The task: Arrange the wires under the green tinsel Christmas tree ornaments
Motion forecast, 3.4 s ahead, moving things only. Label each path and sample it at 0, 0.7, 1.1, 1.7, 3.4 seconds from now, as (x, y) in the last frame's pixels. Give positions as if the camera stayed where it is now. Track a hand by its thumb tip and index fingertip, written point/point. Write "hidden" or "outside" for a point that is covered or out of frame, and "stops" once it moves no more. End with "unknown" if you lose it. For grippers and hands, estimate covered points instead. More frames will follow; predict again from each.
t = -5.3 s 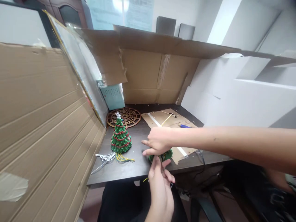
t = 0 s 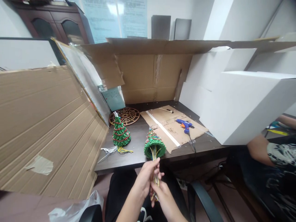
green Christmas tree ornament with wires: (154, 144) (152, 151) (151, 153) (149, 142) (150, 124)
left hand: (160, 157)/(158, 166) (149, 169)/(154, 184) (149, 169)/(154, 184) (146, 169)/(151, 179) (147, 123)/(146, 121)
right hand: (149, 181)/(148, 188) (154, 139)/(156, 148) (143, 145)/(150, 146) (144, 139)/(146, 132) (144, 125)/(148, 113)

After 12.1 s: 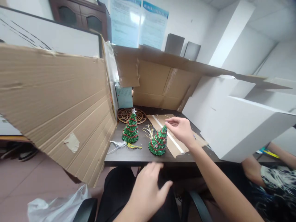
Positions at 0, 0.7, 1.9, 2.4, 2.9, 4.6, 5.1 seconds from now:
green Christmas tree ornament with wires: (131, 129) (131, 129) (137, 152) (117, 221) outside hidden hidden
green Christmas tree ornament with wires: (159, 142) (159, 141) (172, 148) (146, 203) outside (125, 212) (183, 150)
left hand: (168, 180)/(165, 167) (169, 141)/(163, 134) (149, 130)/(149, 135) (141, 198)/(132, 196) (105, 221)/(108, 208) unknown
right hand: (165, 124)/(164, 122) (166, 122)/(163, 121) (176, 139)/(170, 134) (140, 163)/(129, 185) (114, 205)/(115, 207) outside/(124, 195) (201, 154)/(191, 138)

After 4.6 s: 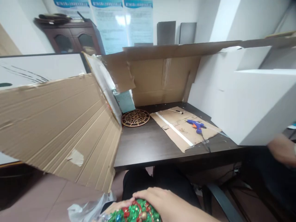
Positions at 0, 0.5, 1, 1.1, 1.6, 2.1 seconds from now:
green Christmas tree ornament with wires: hidden hidden (141, 99) (144, 95) (153, 99) (153, 106)
green Christmas tree ornament with wires: (140, 213) (199, 141) (171, 115) (161, 119) (154, 139) (156, 137)
right hand: outside/(131, 199) (199, 150)/(191, 132) (158, 123)/(174, 105) (155, 128)/(164, 111) (152, 145)/(150, 136) (153, 145)/(155, 130)

